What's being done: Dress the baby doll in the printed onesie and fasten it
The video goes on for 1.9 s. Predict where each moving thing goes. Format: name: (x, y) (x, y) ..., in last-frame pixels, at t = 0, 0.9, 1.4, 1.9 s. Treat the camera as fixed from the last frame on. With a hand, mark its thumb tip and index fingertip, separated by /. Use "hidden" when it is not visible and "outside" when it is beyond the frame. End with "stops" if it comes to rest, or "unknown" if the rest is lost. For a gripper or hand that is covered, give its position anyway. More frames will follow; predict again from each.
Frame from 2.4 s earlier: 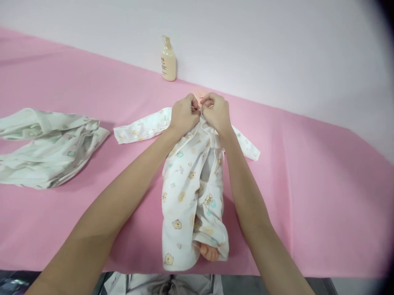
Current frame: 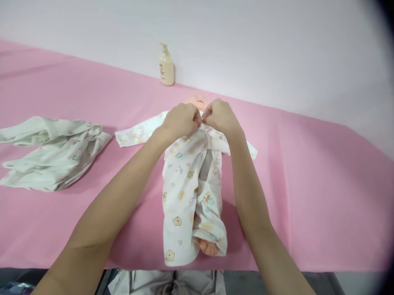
left hand: (194, 124)/(198, 126) (199, 121)/(196, 113) (199, 120)/(195, 110) (192, 124)/(192, 118)

